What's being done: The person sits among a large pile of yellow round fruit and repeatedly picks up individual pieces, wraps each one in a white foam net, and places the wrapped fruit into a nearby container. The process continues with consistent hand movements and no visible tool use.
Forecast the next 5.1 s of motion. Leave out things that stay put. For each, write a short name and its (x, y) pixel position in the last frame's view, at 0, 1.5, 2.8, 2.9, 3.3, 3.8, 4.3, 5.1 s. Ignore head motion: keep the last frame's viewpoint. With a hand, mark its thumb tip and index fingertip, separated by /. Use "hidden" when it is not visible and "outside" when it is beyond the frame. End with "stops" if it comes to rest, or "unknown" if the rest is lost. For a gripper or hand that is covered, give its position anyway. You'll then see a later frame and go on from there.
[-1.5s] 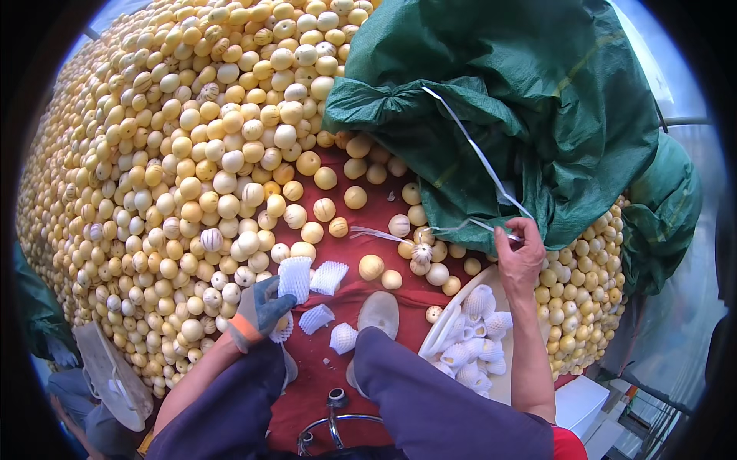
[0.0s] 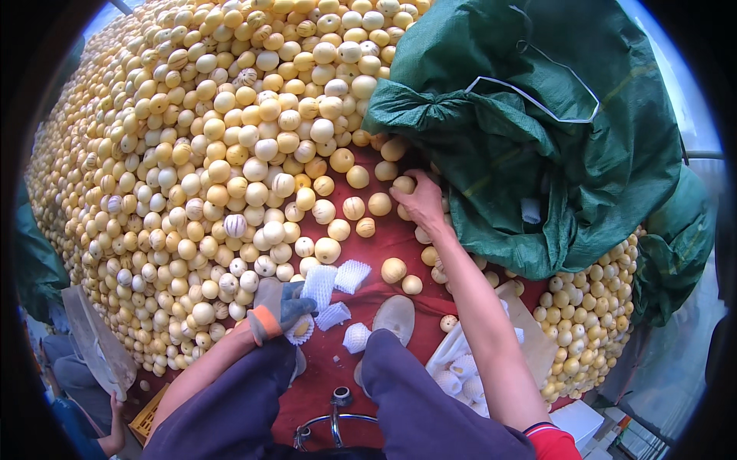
yellow round fruit: (301, 329) (300, 335) (308, 317) (296, 293) (339, 281) (535, 308) hidden hidden
white foam net: (301, 331) (300, 340) (308, 318) (296, 294) (341, 283) (535, 308) hidden hidden
yellow round fruit: (403, 186) (326, 307) (350, 292) (344, 300) (350, 317) hidden hidden hidden
white foam net: (319, 285) (327, 289) (348, 295) (341, 306) (349, 319) hidden hidden hidden
white foam net: (351, 276) (351, 276) (351, 276) (351, 276) (351, 276) (351, 276) (351, 276) (325, 300)
left hand: (310, 305)/(312, 304) (338, 321)/(329, 304) (321, 297)/(326, 297) (293, 271)/(298, 268) (304, 280)/(313, 269) (310, 310)/(314, 309) (306, 317)/(310, 314) (337, 314)/(334, 311)
right hand: (395, 186)/(406, 172) (327, 322)/(334, 285) (342, 283)/(334, 283) (332, 300)/(328, 287) (336, 290)/(340, 265) (534, 311)/(546, 301) (518, 320)/(518, 320) (333, 305)/(334, 282)

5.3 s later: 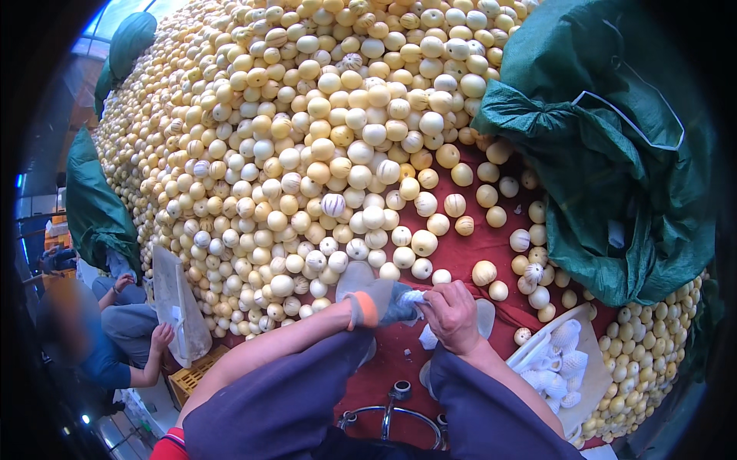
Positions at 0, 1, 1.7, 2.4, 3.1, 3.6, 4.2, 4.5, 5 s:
white foam net: (412, 299) (440, 241) (419, 282) (451, 281) (450, 289) (450, 293) (438, 297) (427, 301) (438, 318)
yellow round fruit: hidden (381, 244) (431, 295) (447, 283) hidden hidden hidden hidden (436, 316)
white foam net: (417, 310) (417, 310) (417, 310) (412, 312) (408, 313) (427, 278) (413, 279) (406, 279) (415, 273)
pale yellow round fruit: hidden (353, 237) (380, 272) (415, 301) (389, 292) (394, 291) (403, 291) (404, 290) (420, 286)
left hand: (418, 315)/(415, 310) (354, 246)/(369, 230) (368, 262)/(414, 258) (413, 328)/(435, 301) (394, 280)/(407, 283) (399, 280)/(393, 253) (412, 288)/(410, 277) (408, 299)/(404, 275) (386, 276)/(394, 263)
right hand: (423, 304)/(427, 295) (426, 281)/(445, 249) (449, 296)/(421, 260) (436, 268)/(432, 266) (422, 308)/(425, 306) (433, 290)/(445, 282) (417, 298)/(426, 278) (405, 308)/(414, 277) (425, 291)/(413, 269)

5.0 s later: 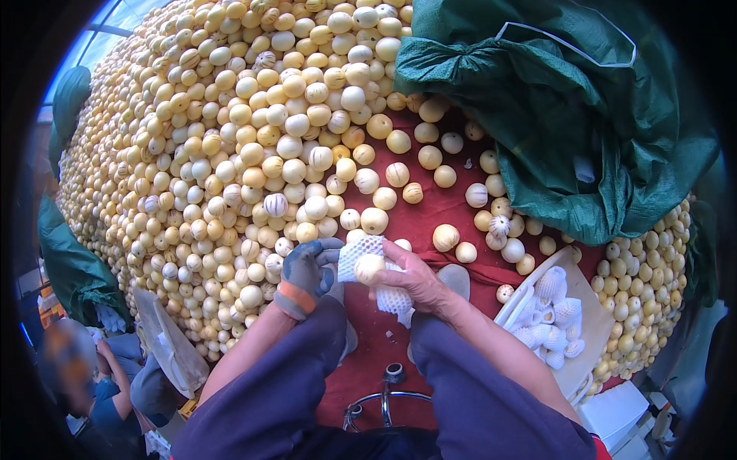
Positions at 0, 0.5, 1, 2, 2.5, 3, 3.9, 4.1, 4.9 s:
green woven sack: (564, 101) (564, 101) (564, 101) (564, 101) (575, 82) (563, 80) (610, 53) stops
white foam net: (360, 258) (389, 254) (600, 285) hidden hidden hidden hidden hidden hidden
pale yellow round fruit: (370, 269) (389, 254) (600, 285) hidden hidden hidden hidden hidden hidden
yellow round fruit: hidden hidden (304, 237) (329, 253) (324, 270) (321, 273) (231, 300) (206, 369) hidden
bunch of white foam nets: hidden hidden hidden hidden hidden (598, 139) (556, 215) (626, 222) (635, 414)
left hand: (336, 266)/(343, 251) (372, 295)/(373, 282) (314, 247)/(311, 224) (311, 240)/(336, 239) (310, 255)/(332, 256) (309, 261)/(337, 254) (222, 285)/(242, 276) (191, 363)/(205, 354) (226, 437)/(224, 437)
right hand: (373, 274)/(361, 253) (384, 259)/(394, 235) (597, 296)/(614, 274) (570, 176)/(582, 160) (635, 133)/(642, 131) (607, 131)/(619, 115) (558, 232)/(573, 213) (629, 242)/(650, 223) unknown

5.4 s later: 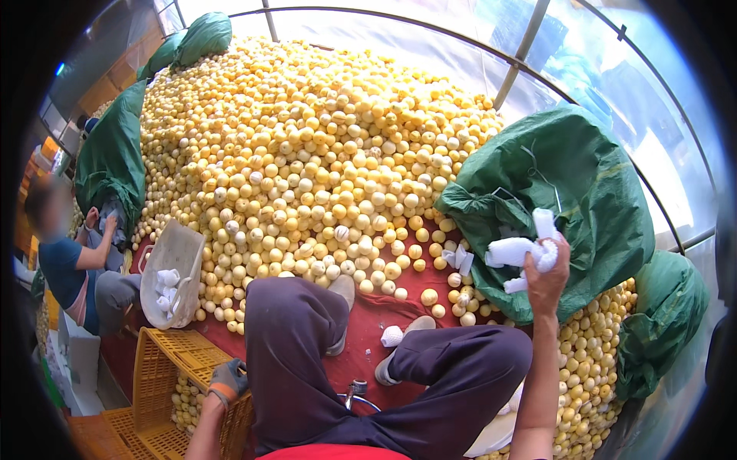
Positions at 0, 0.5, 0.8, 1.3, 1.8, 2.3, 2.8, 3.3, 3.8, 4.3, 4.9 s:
bunch of white foam nets: (524, 248) (432, 276) (435, 284) (414, 285) (416, 275) hidden hidden hidden hidden hidden hidden
yellow round fruit: hidden hidden hidden (381, 269) (390, 281) (393, 288) (396, 290) (406, 286) (401, 289) (438, 311) (426, 306)
white foam net: hidden hidden hidden hidden (412, 274) (401, 279) (402, 285) (402, 284) (402, 284) (438, 311) (423, 306)
left hand: (249, 375)/(246, 368) (280, 270)/(277, 257) (302, 245)/(295, 228) (376, 260)/(388, 265) (389, 263)/(400, 274) (393, 280)/(396, 284) (386, 284)/(390, 279) (393, 286)/(399, 280) (389, 287)/(385, 285) (383, 305)/(394, 298) (390, 304)/(394, 304)
right hand: (531, 255)/(545, 243) (421, 287)/(430, 271) (430, 289)/(440, 280) (428, 280)/(434, 277) (419, 278)/(428, 273) (409, 292)/(411, 286) (396, 292)/(404, 288) (408, 285)/(403, 278) (401, 289)/(409, 282) (454, 307)/(435, 298) (415, 301)/(422, 293)

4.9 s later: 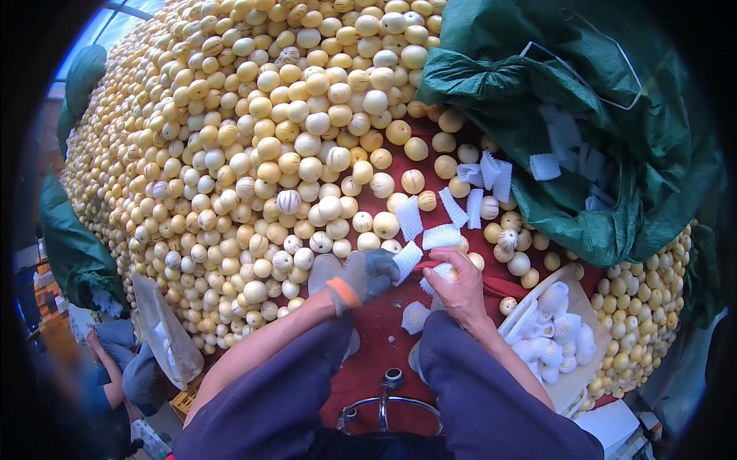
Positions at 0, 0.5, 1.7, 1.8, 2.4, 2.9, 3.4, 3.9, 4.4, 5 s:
yellow round fruit: (444, 276) (414, 306) (393, 307) (385, 307) (403, 311) hidden hidden hidden hidden hidden
white foam net: (440, 277) (411, 316) (391, 311) (383, 311) (402, 313) (533, 299) hidden hidden hidden hidden
white foam net: (405, 261) (388, 294) (372, 263) (365, 264) (389, 276) (551, 272) hidden hidden hidden hidden
pale yellow round fruit: hidden (353, 266) (376, 277) (370, 277) (389, 275) (550, 272) hidden hidden hidden hidden
yellow round fruit: hidden hidden hidden hidden hidden hidden (314, 246) (366, 277) (377, 281) (386, 276)
white foam net: (441, 237) (441, 237) (441, 237) (441, 237) (441, 237) (441, 237) (441, 237) (417, 247) (382, 262) (374, 264)
left hand: (389, 281)/(396, 279) (350, 267)/(351, 263) (361, 280)/(370, 257) (363, 272)/(368, 254) (365, 302)/(371, 292) (246, 244)/(242, 221) (304, 239)/(322, 228) (356, 261)/(378, 240) (380, 265)/(388, 264) (370, 276)/(381, 259)
right hand: (426, 273)/(433, 253) (397, 316)/(394, 291) (391, 277)/(369, 257) (387, 274)/(371, 256) (395, 282)/(387, 256) (539, 282)/(560, 263) (499, 269)/(503, 267) (424, 256)/(433, 233) (394, 278)/(401, 267) (394, 273)/(380, 254)

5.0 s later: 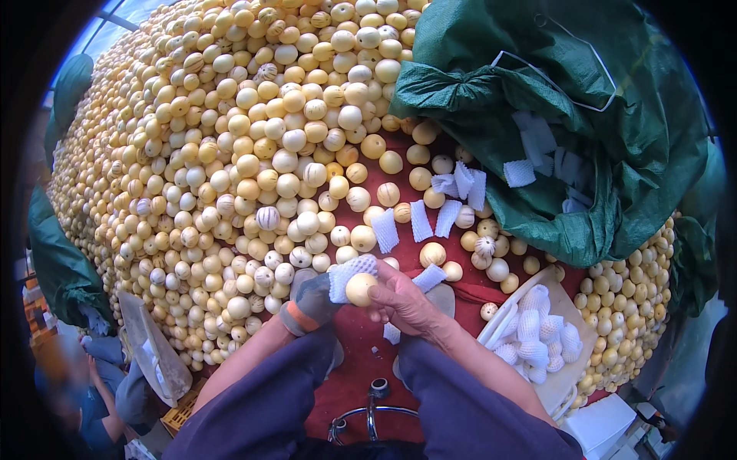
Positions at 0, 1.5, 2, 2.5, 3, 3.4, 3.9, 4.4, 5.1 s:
yellow round fruit: (362, 289) (322, 295) (326, 308) (331, 311) (315, 307) (320, 310) (327, 314) (454, 274) hidden
white foam net: (350, 277) (322, 295) (326, 308) (331, 312) (315, 307) (340, 327) (327, 314) (448, 274) hidden
white foam net: (386, 230) (320, 250) (336, 265) (352, 268) (342, 275) (364, 267) (368, 317) (444, 311) hidden
yellow round fruit: (339, 186) (338, 189) (342, 271) (352, 279) (352, 284) (366, 267) (369, 312) (445, 309) hidden
left hand: (347, 290)/(357, 272) (318, 261)/(320, 251) (338, 280)/(346, 262) (348, 291)/(346, 255) (322, 270)/(340, 258) (356, 296)/(352, 294) (331, 293)/(346, 287) (328, 249)/(336, 223) (316, 235)/(327, 219)
right hand: (369, 285)/(355, 267) (334, 201)/(333, 175) (342, 290)/(345, 253) (350, 292)/(358, 260) (356, 286)/(343, 268) (364, 271)/(372, 250) (359, 281)/(345, 299) (446, 276)/(453, 257) (533, 346)/(554, 334)

